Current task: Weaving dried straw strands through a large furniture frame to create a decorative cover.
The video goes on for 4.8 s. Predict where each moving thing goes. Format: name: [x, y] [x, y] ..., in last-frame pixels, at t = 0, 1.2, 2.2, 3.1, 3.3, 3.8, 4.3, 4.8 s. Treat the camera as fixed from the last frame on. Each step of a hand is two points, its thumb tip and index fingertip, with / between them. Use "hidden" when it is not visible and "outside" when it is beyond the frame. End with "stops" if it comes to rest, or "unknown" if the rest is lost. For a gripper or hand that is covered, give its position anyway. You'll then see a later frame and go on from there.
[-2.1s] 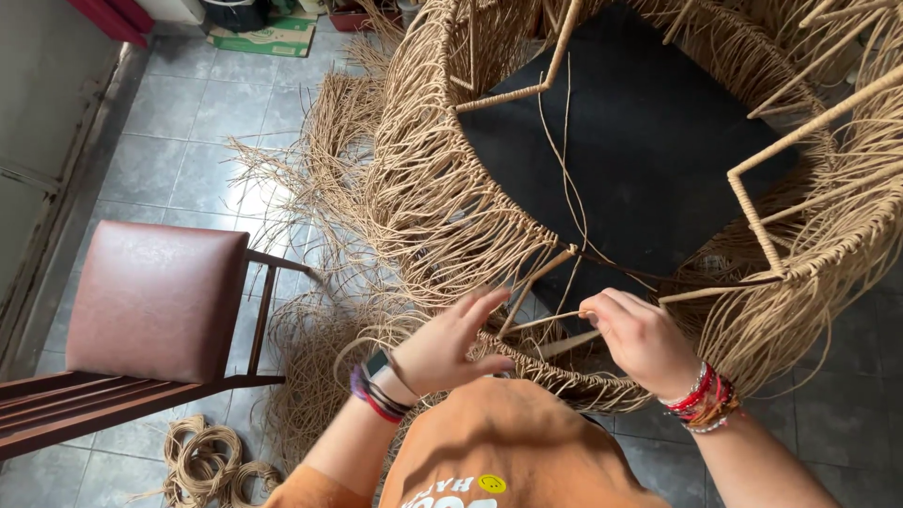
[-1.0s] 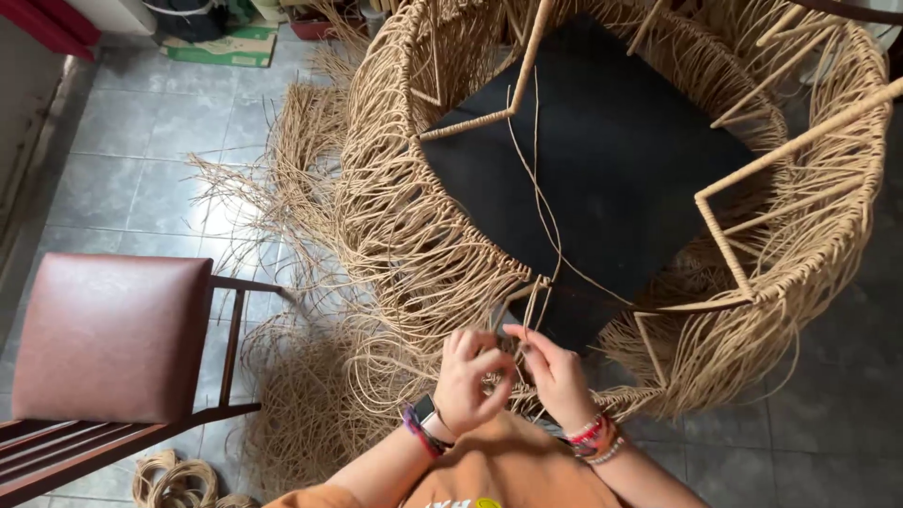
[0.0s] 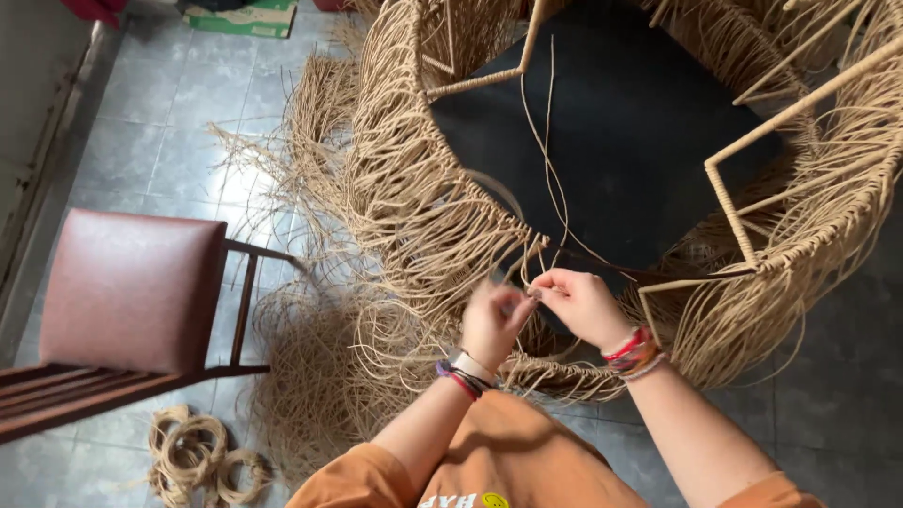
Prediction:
long tan straw strand: [528, 285] [525, 292] [518, 297] [511, 276] [507, 282] [505, 276] [495, 285] [524, 260]
left hand: [529, 306]/[528, 305] [539, 364]/[543, 380] [523, 333]/[535, 336] [513, 320]/[520, 318] [473, 366]/[471, 368] [497, 318]/[504, 332] [460, 322]/[454, 311] [505, 214]/[514, 242]
right hand: [536, 291]/[527, 292] [531, 292]/[516, 278] [528, 292]/[515, 275] [527, 291]/[513, 278] [527, 293]/[514, 273] [513, 293]/[508, 268] [511, 290]/[502, 280] [533, 290]/[527, 275]

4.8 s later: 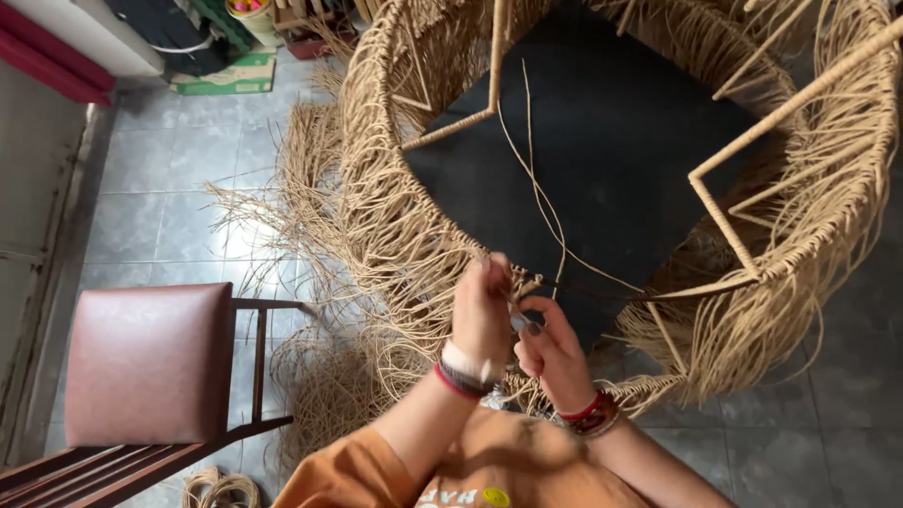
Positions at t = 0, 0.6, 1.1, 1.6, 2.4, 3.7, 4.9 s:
long tan straw strand: [516, 302] [526, 304] [503, 315] hidden hidden hidden hidden
left hand: [489, 262]/[502, 289] [484, 181]/[482, 206] [495, 337]/[518, 329] [388, 437]/[398, 426] outside outside outside
right hand: [531, 328]/[523, 314] [536, 356]/[522, 363] [493, 373]/[493, 374] [507, 448]/[482, 418] outside [431, 472]/[425, 464] [439, 498]/[440, 495]

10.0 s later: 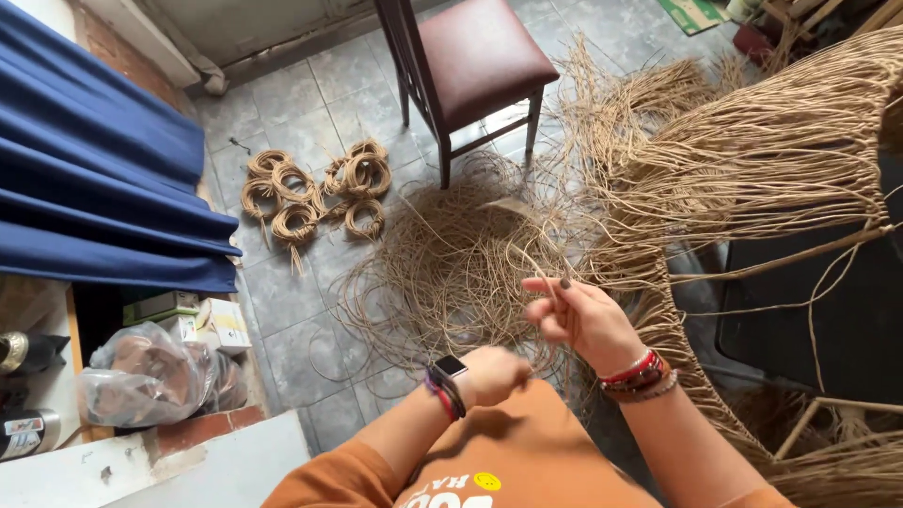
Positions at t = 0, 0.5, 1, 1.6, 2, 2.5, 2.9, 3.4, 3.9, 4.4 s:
long tan straw strand: [550, 294] [572, 333] [554, 347] [570, 329] [552, 320] [555, 330] [572, 313] [621, 341] [627, 365] [671, 399]
left hand: [529, 368]/[528, 377] [543, 362]/[541, 375] [539, 290]/[548, 313] [554, 276]/[561, 293] [518, 257]/[552, 247] [510, 266]/[527, 283] [476, 261]/[479, 268] [526, 312]/[535, 314] [570, 350]/[602, 354] [630, 388]/[663, 372]
right hand: [563, 284]/[528, 287] [591, 290]/[547, 289] [582, 322]/[552, 325] [582, 326]/[573, 345] [571, 355]/[550, 366] [581, 357]/[556, 376] [655, 371]/[644, 385] [714, 404]/[700, 416] [668, 405]/[658, 414] [683, 410]/[675, 418]

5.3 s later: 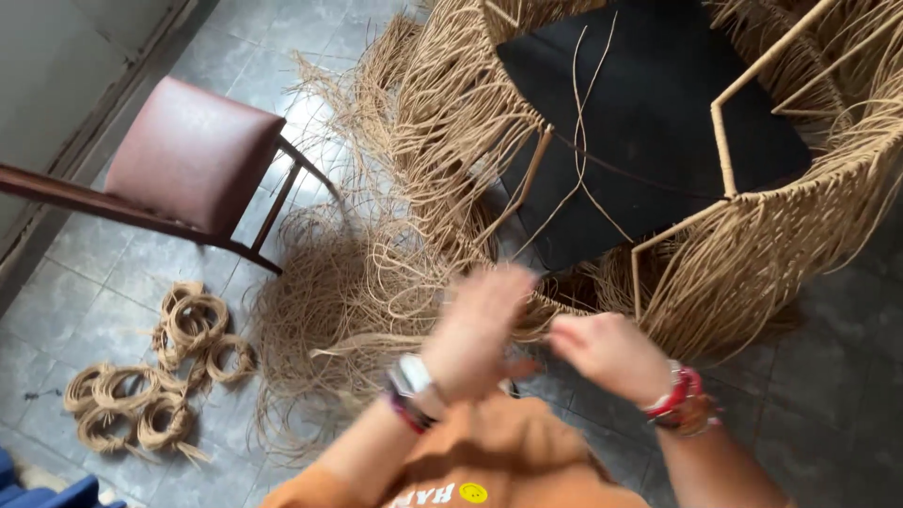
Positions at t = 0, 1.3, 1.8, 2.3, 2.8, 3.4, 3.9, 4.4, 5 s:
long tan straw strand: [528, 336] [510, 174] [533, 135] [548, 126] [550, 108] [548, 160] [538, 182] [538, 172] [540, 182]
left hand: [500, 331]/[524, 276] [439, 153]/[446, 153] [505, 162]/[525, 165] [518, 190]/[521, 182] [536, 190]/[548, 148] [537, 189]/[539, 168] [535, 191]/[538, 191] [515, 192]/[523, 188] [529, 184]/[533, 171]
right hand: [558, 338]/[562, 345] [583, 210]/[577, 218] [577, 132]/[559, 137] [577, 111]/[559, 113] [570, 93]/[559, 89] [553, 132]/[551, 134] [539, 187]/[525, 177] [531, 209]/[521, 193] [547, 189]/[539, 184]

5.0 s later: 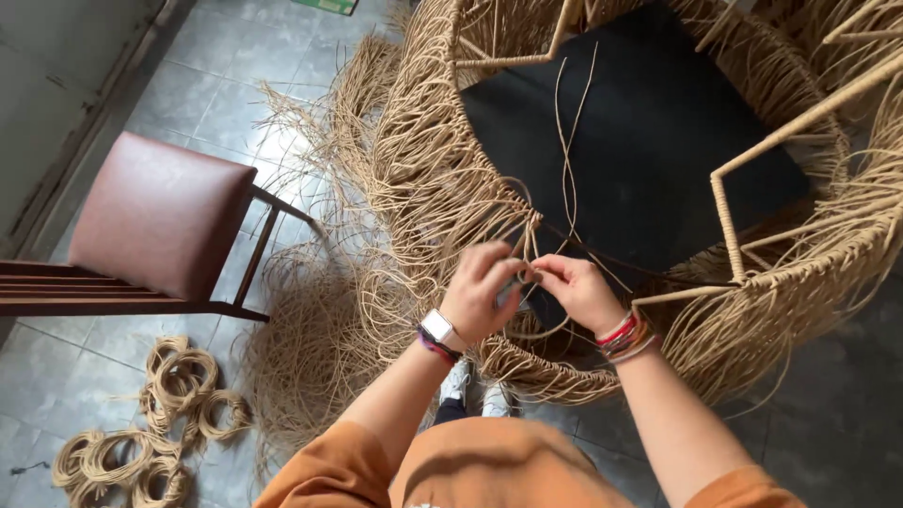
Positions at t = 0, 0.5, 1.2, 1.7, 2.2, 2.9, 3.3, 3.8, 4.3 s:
long tan straw strand: [529, 271] [512, 267] [514, 264] [512, 275] [517, 273] [506, 281] [516, 270] [518, 271] [508, 275]
left hand: [517, 278]/[520, 265] [494, 293]/[497, 303] [495, 284]/[501, 285] [494, 287]/[501, 299] [509, 308]/[519, 305] [485, 353]/[493, 376] [513, 300]/[522, 278] [525, 299]/[531, 309] [525, 336]/[511, 347]

